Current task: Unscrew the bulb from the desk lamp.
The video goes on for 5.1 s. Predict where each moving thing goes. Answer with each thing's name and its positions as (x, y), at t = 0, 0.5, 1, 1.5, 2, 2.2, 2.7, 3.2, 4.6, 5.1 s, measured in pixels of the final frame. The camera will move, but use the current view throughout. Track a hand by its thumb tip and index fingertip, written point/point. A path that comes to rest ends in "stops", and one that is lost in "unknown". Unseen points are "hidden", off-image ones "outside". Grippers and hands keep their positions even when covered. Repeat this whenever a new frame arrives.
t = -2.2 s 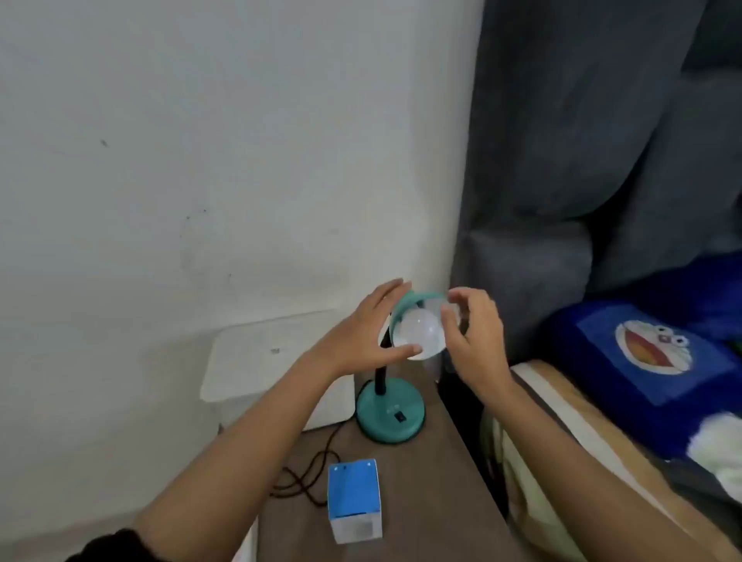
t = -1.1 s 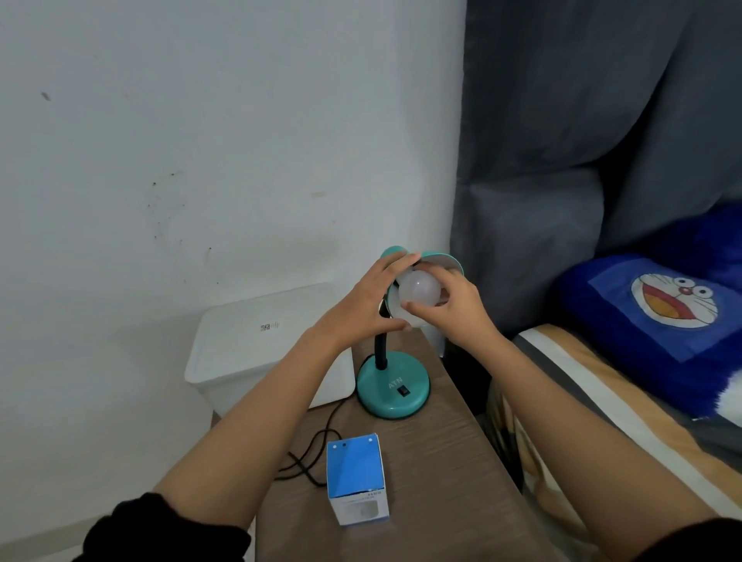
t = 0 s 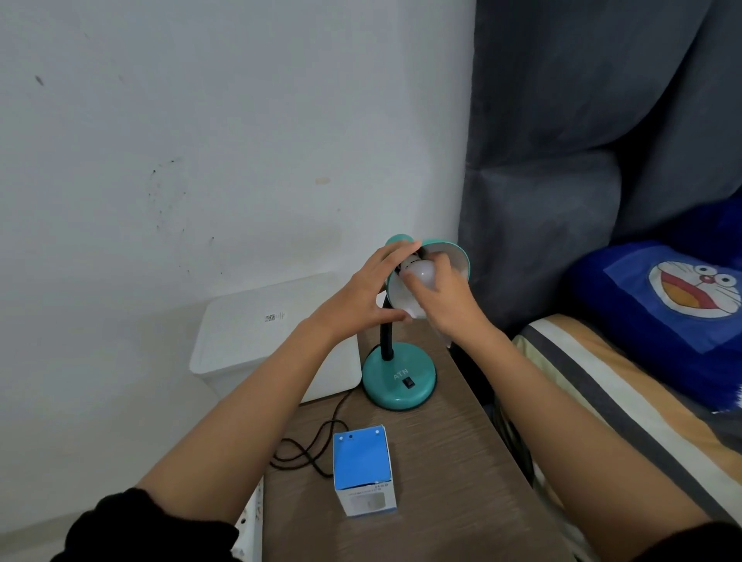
white light bulb: (420, 275) (424, 277) (424, 279) (419, 280) (420, 281) (421, 286) (423, 284) (416, 289) (417, 297) (454, 306)
left hand: (413, 315)/(417, 242) (414, 319)/(420, 243) (416, 317)/(422, 244) (408, 321)/(414, 246) (408, 323)/(416, 248) (410, 326)/(419, 251) (407, 323)/(418, 250) (407, 324)/(417, 250) (406, 322)/(420, 249) (400, 320)/(401, 249)
right hand: (402, 269)/(421, 254) (403, 274)/(423, 262) (406, 291)/(423, 252) (403, 280)/(424, 252) (403, 288)/(413, 251) (413, 305)/(412, 259) (407, 285)/(423, 256) (424, 303)/(409, 258) (404, 311)/(421, 266) (433, 310)/(450, 273)

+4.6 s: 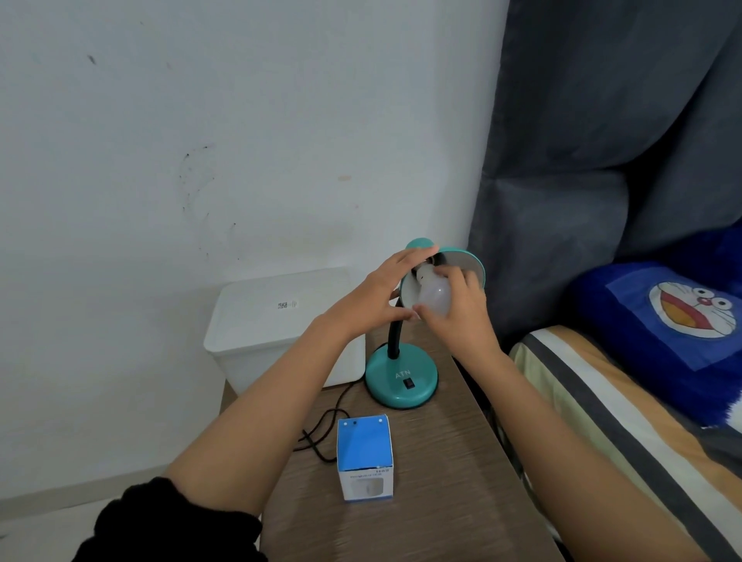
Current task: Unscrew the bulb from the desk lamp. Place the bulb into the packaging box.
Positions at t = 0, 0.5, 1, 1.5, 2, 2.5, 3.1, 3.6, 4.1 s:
white light bulb: (434, 291) (471, 299) (456, 480) (430, 491) (413, 536) stops
blue and white bulb packaging box: (365, 457) (365, 457) (365, 463) (366, 459) (361, 483) (369, 480) (369, 481) (367, 480) (366, 486)
left hand: (418, 316)/(437, 248) (412, 313)/(420, 246) (385, 498)/(346, 409) (371, 484)/(343, 413) (365, 508)/(335, 432) stops
right hand: (416, 306)/(435, 265) (446, 306)/(464, 273) (436, 475)/(451, 439) (415, 492)/(430, 457) (370, 480)/(364, 444) (372, 483)/(362, 433) (373, 486)/(367, 443) (377, 491)/(373, 463) (374, 457)/(369, 438)

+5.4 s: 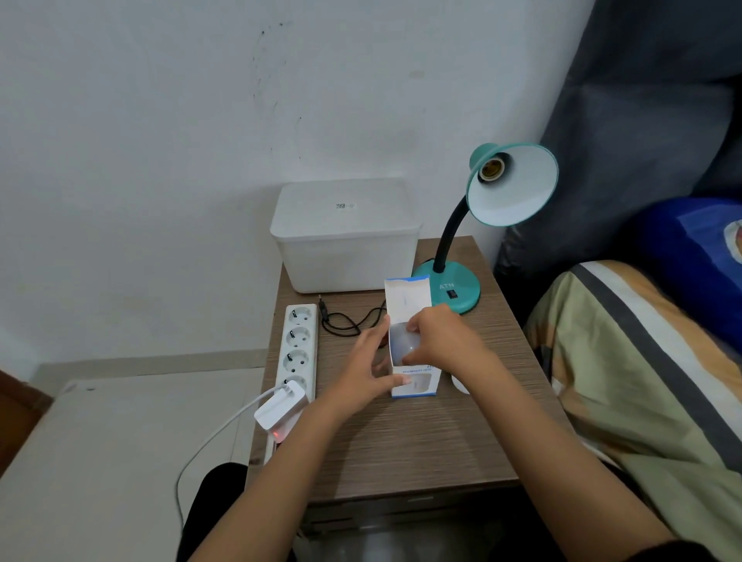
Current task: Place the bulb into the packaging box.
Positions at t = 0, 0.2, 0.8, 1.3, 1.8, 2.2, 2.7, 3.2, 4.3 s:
white light bulb: (405, 342) (406, 344) (419, 345) (438, 343) (451, 348) (458, 352) (475, 320) (457, 305) (453, 334)
left hand: (410, 378)/(391, 317) (410, 378)/(391, 318) (417, 377)/(394, 314) (415, 377)/(394, 316) (413, 379)/(394, 316) (413, 379)/(395, 316) (409, 377)/(389, 314) (409, 374)/(390, 313) (414, 347)/(403, 314)
right hand: (403, 357)/(409, 335) (403, 358)/(408, 327) (411, 361)/(412, 322) (425, 365)/(430, 323) (433, 362)/(452, 342) (440, 369)/(462, 349) (455, 312)/(467, 308) (440, 293)/(445, 292) (430, 345)/(440, 320)

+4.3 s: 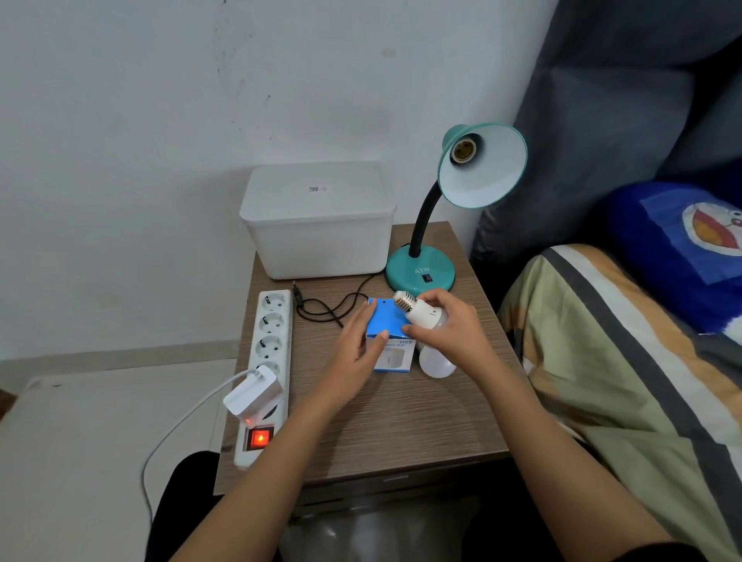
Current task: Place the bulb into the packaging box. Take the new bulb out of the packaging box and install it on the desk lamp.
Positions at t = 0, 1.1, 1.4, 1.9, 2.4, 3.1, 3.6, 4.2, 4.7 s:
white light bulb: (425, 315) (494, 189) (481, 166) (476, 164) (483, 163) (484, 162) (484, 166) (483, 162) (482, 158)
left hand: (387, 330)/(376, 297) (461, 218)/(457, 126) (462, 213)/(467, 115) (459, 206)/(472, 120) (459, 205)/(469, 121) (461, 206)/(472, 123) (464, 202)/(472, 124) stops
right hand: (403, 327)/(413, 302) (476, 180)/(492, 173) (468, 159)/(479, 159) (463, 154)/(479, 165) (460, 168)/(492, 155) (468, 154)/(496, 149) (473, 153)/(486, 170) (475, 145)/(488, 166) (479, 145)/(479, 174)

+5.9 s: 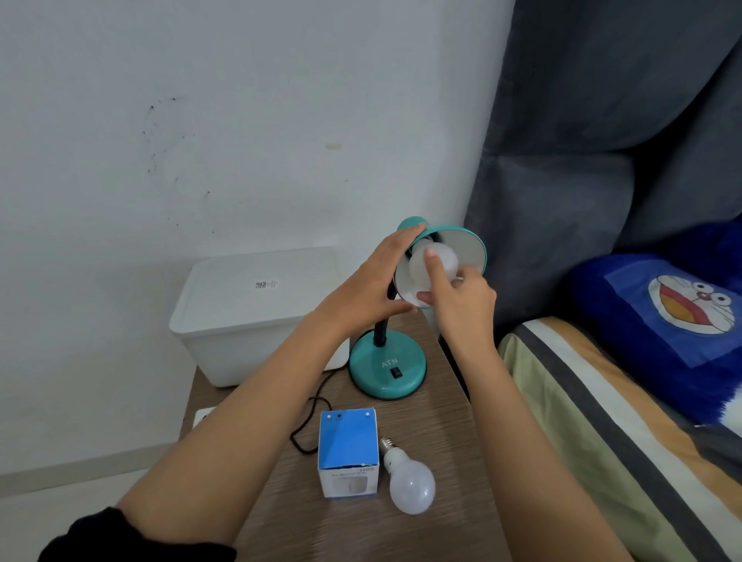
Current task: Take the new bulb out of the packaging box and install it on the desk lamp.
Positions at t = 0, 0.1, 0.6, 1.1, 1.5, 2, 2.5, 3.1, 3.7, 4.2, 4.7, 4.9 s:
left hand: (424, 304)/(421, 226) (425, 304)/(421, 225) (419, 307)/(420, 224) (418, 303)/(420, 225) (418, 306)/(422, 225) (418, 307)/(424, 226) (421, 302)/(422, 224) (423, 300)/(420, 220) (414, 295)/(419, 219) (413, 294)/(414, 222) (410, 293)/(409, 222) (400, 290)/(400, 232)
right hand: (426, 251)/(437, 267) (434, 243)/(429, 272) (418, 256)/(443, 245) (407, 267)/(444, 241) (415, 256)/(452, 247) (419, 264)/(448, 237) (411, 276)/(442, 240) (412, 274)/(445, 238) (423, 271)/(446, 241) (416, 270)/(445, 242) (420, 277)/(452, 249) (435, 267)/(455, 243)

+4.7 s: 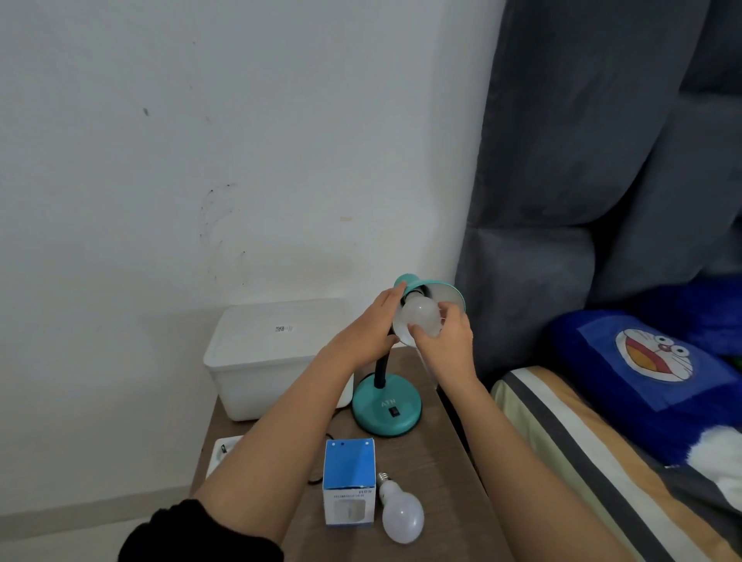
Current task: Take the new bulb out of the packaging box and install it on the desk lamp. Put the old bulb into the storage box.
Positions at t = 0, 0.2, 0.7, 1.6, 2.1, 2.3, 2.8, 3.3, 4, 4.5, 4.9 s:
white light bulb: (400, 511) (400, 511) (400, 511) (400, 511) (400, 511) (400, 511) (400, 511) (400, 511) (400, 511) (416, 462) (350, 399)
white storage box lid: (282, 330) (282, 330) (282, 330) (269, 304) (253, 290) (310, 404) outside outside outside stops
left hand: (403, 335)/(403, 279) (395, 333)/(396, 287) (268, 310)/(254, 297) (228, 316)/(201, 303) (182, 299)/(147, 264) (226, 392)/(177, 345) outside outside (315, 531)/(296, 514) (286, 491)/(288, 499) (277, 415)/(268, 416)
right hand: (411, 323)/(438, 301) (422, 314)/(439, 296) (320, 308)/(339, 290) (314, 305)/(328, 299) (344, 289)/(377, 268) (409, 388)/(451, 351) outside outside (428, 511)/(444, 479) (408, 470)/(421, 447) (344, 413)/(356, 376)

